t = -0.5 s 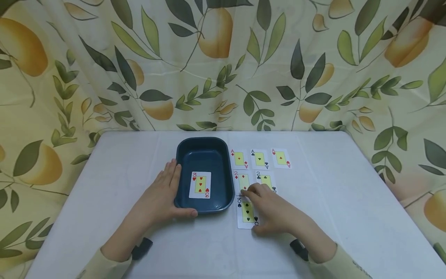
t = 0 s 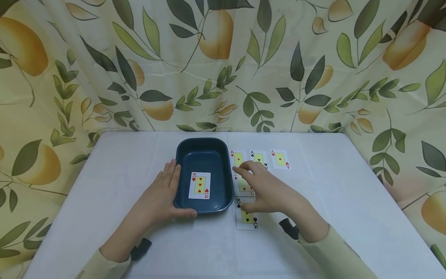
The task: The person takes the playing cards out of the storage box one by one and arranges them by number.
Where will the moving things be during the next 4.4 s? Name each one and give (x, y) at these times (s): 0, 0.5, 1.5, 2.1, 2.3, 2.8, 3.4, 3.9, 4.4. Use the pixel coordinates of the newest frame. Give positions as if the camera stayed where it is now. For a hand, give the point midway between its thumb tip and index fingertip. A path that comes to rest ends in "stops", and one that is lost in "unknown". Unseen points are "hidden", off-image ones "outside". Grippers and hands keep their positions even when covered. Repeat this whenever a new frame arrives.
three of hearts playing card: (200, 185) (200, 185) (197, 190) (205, 181) (211, 178) (230, 181) (247, 189) (258, 196) (269, 207)
right hand: (243, 187) (214, 183) (202, 189) (212, 180) (219, 179) (235, 182) (253, 190) (264, 198) (273, 206)

